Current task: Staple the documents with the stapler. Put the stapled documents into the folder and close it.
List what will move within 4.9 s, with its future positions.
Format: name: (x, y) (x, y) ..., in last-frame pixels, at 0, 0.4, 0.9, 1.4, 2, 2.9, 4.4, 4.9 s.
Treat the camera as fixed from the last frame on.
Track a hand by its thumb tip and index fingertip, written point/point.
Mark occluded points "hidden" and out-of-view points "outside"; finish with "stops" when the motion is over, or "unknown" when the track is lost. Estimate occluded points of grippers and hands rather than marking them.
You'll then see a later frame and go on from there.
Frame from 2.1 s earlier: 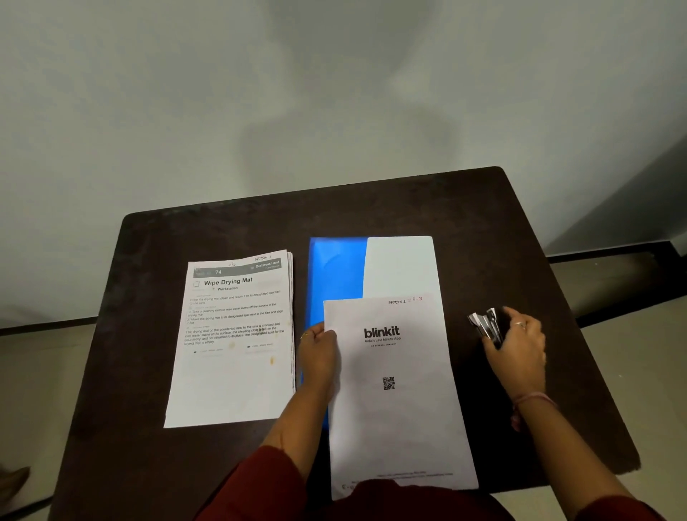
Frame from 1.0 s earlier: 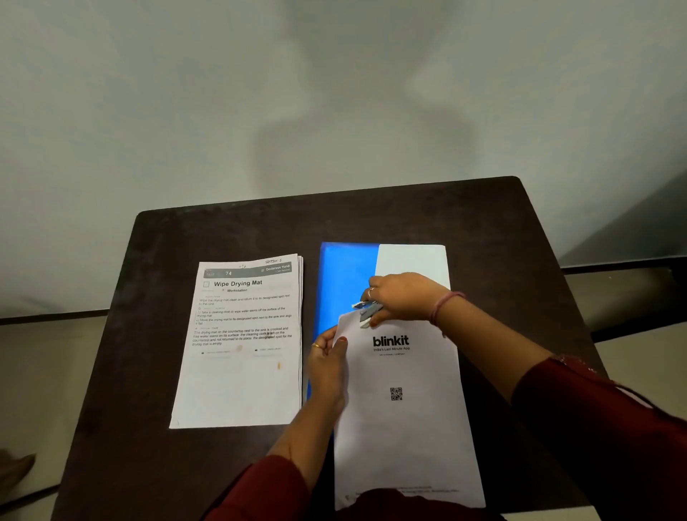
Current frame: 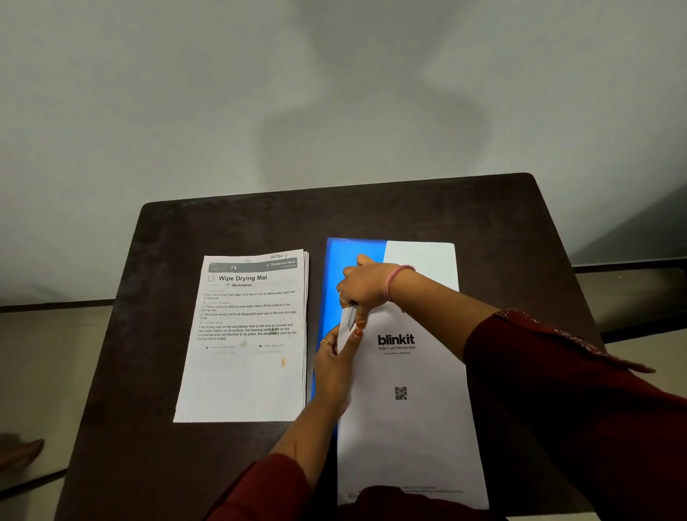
silver metal stapler: (348, 321) (347, 322) (377, 291) (497, 321) (514, 347) (519, 353) stops
blinkit document: (407, 401) (406, 402) (405, 401) (406, 401) (410, 403) (343, 374) (246, 335) (248, 334)
left hand: (362, 328)/(358, 326) (354, 328)/(355, 329) (342, 327)/(351, 335) (347, 331)/(354, 335) (355, 363)/(355, 354) (281, 362)/(284, 349) (213, 345)/(190, 336) (216, 345)/(197, 340)
right hand: (352, 319)/(347, 304) (346, 316)/(343, 305) (371, 300)/(367, 284) (486, 320)/(498, 317) (504, 347)/(529, 342) (397, 378)/(405, 358) (261, 332)/(314, 315) (266, 331)/(295, 330)

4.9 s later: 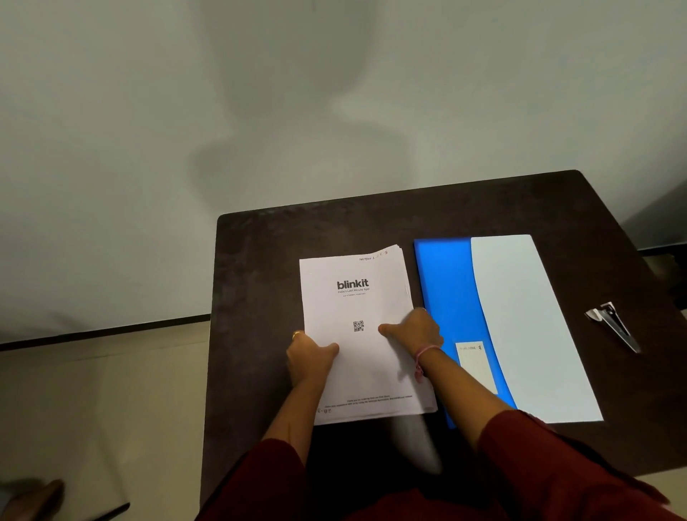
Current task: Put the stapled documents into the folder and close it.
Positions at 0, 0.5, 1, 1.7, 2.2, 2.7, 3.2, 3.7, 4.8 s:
blinkit document: (362, 332) (360, 331) (362, 347) (454, 335) (521, 333) (524, 338) (491, 341) (507, 323) (509, 327)
blue and white plastic folder: (499, 325) (499, 325) (499, 325) (499, 325) (435, 318) (443, 325) (403, 338) (367, 348) (357, 339)
left hand: (335, 345)/(310, 342) (333, 348)/(310, 344) (336, 364)/(312, 354) (377, 339)/(389, 351) (450, 354)/(431, 358) (450, 356)/(463, 362) (382, 370)/(382, 368) (306, 383)/(304, 384) (358, 371)/(336, 339)
right hand: (380, 327)/(405, 324) (384, 321)/(396, 311) (395, 335)/(397, 326) (493, 332)/(487, 322) (562, 334)/(557, 325) (562, 335)/(556, 325) (531, 336)/(523, 325) (542, 322)/(539, 315) (466, 326)/(466, 308)

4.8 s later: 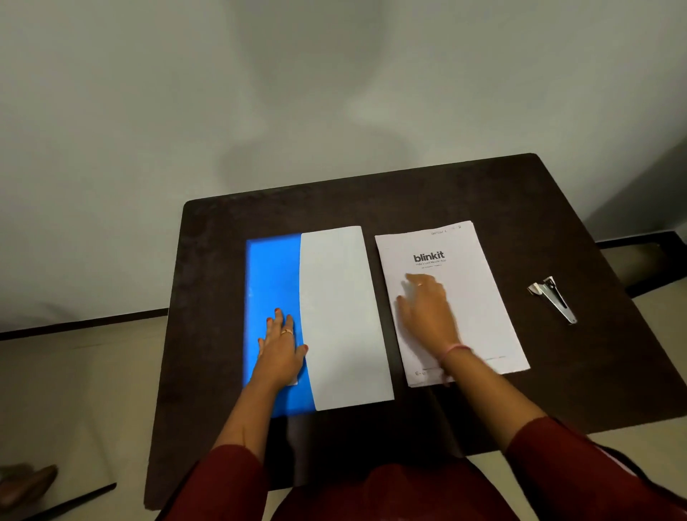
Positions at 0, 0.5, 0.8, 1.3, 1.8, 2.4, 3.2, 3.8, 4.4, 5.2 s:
blinkit document: (445, 301) (445, 301) (445, 301) (445, 301) (445, 301) (461, 298) (473, 299) (475, 298) (472, 296) (519, 250)
left hand: (303, 342)/(285, 314) (287, 346)/(292, 314) unknown
right hand: (400, 298)/(404, 281) (300, 320)/(319, 291) (305, 320)/(309, 304) (310, 316)/(312, 300) (389, 279)/(393, 291) (460, 291)/(483, 284) (477, 270)/(492, 293) (469, 275)/(480, 275) (483, 286)/(480, 280) (560, 245)/(559, 240)

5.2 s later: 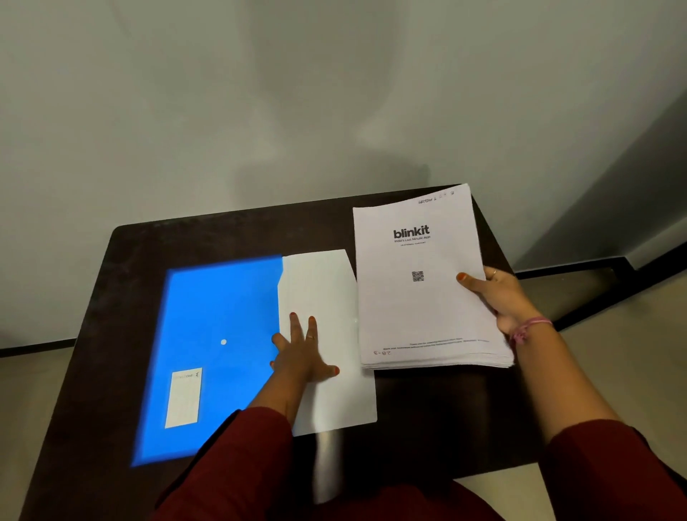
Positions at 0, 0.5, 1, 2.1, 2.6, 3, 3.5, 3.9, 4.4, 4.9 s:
blinkit document: (423, 281) (397, 330) (398, 334) (398, 334) (399, 333) (401, 325) (374, 319) (368, 329) (342, 323) (303, 335)
left hand: (339, 370)/(308, 316) (339, 372)/(308, 316) (338, 371)/(308, 316) (339, 281)/(332, 279) (346, 278)/(340, 280) (347, 271)/(338, 268) (302, 275)/(289, 273) (291, 364)/(234, 349) (259, 368)/(266, 335) (264, 370)/(258, 333)
right hand: (458, 277)/(458, 272) (430, 321)/(427, 319) (427, 326)/(441, 313) (428, 314)/(431, 289) (427, 318)/(433, 291) (432, 295)/(447, 273) (420, 333)/(418, 318) (409, 343)/(411, 323) (380, 338)/(391, 315) (335, 353)/(350, 326)

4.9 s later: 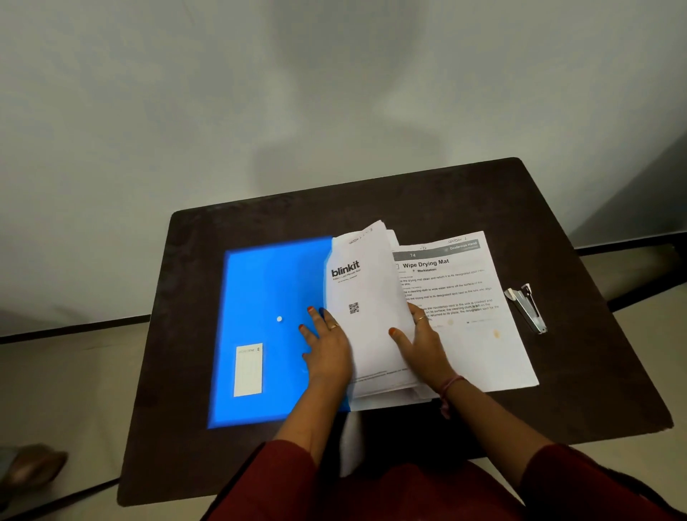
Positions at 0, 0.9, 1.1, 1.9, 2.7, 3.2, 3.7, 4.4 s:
blinkit document: (360, 313) (289, 327) (278, 329) stops
Wipe Drying Mat document: (455, 313) (455, 313) (455, 313) (455, 313) (452, 311) (458, 313) (465, 304) (435, 315)
left hand: (324, 345)/(316, 310) (329, 342)/(319, 309) (328, 350)/(318, 309) (366, 350)/(358, 327) (407, 295)/(402, 289) (415, 276)/(408, 278) (414, 270)/(411, 270) (350, 312)/(313, 297)
right hand: (392, 330)/(405, 304) (339, 338)/(341, 321) (335, 333)/(328, 331) (414, 321)/(405, 312) (489, 301)/(492, 283) (492, 300)/(494, 277) (475, 277)/(519, 247) (471, 326)/(475, 306)

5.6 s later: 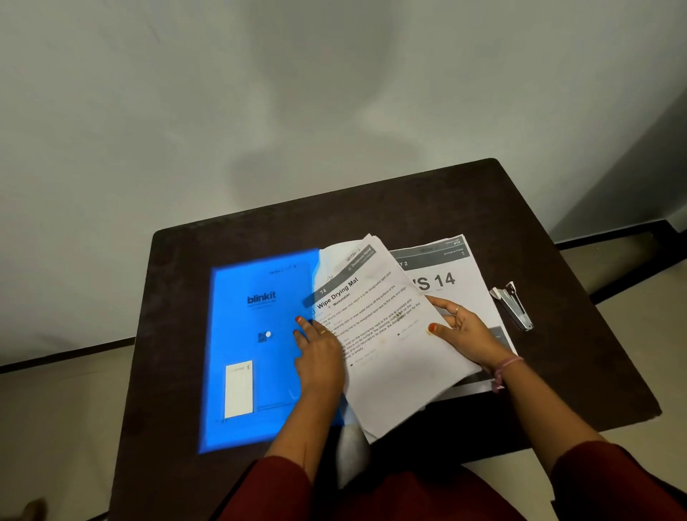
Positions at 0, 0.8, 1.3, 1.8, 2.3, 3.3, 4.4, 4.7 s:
Wipe Drying Mat document: (383, 330) (356, 298) (340, 303) (346, 302) (308, 321) (270, 331) (268, 339) (268, 339)
WS 14 document: (451, 312) (451, 312) (451, 312) (451, 312) (451, 312) (451, 312) (435, 318) (439, 318)
left hand: (315, 346)/(306, 317) (326, 352)/(310, 315) (326, 349)/(311, 314) (327, 355)/(311, 315) (332, 347)/(313, 312) (343, 397)/(327, 350) (381, 343)/(374, 327) (389, 323)/(377, 312)
right hand: (430, 326)/(426, 300) (403, 301)/(403, 278) (384, 317)/(387, 290) (393, 316)/(402, 293) (345, 337)/(353, 310) (325, 320)/(324, 307) (458, 316)/(458, 303) (474, 318)/(481, 297)

